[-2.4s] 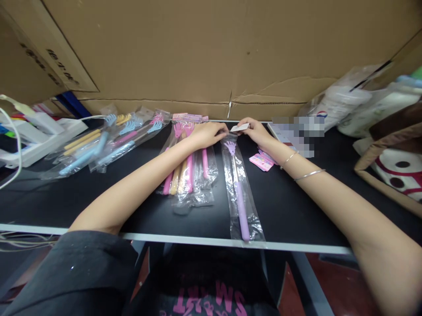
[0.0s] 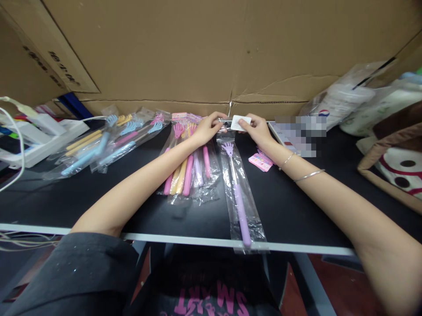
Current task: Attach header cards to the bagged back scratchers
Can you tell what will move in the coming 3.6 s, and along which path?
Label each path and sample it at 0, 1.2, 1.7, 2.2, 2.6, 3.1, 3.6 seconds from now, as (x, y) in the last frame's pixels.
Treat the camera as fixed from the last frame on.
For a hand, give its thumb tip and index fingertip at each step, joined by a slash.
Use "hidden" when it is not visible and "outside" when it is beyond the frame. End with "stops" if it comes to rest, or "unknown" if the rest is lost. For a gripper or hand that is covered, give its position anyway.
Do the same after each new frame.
white-backed header card: (241, 123) (236, 126) (232, 123) (231, 123) (230, 124) (228, 124) (228, 128)
left hand: (222, 124)/(227, 119) (232, 125)/(233, 122) (225, 123)/(228, 118) (227, 124)/(224, 125) (226, 123)/(222, 126) (225, 123)/(225, 124) (222, 127)/(226, 122)
right hand: (235, 119)/(242, 125) (231, 123)/(239, 128) (235, 121)/(233, 126) (231, 122)/(237, 126) (228, 126)/(237, 128) (229, 124)/(238, 128) (230, 126)/(235, 124)

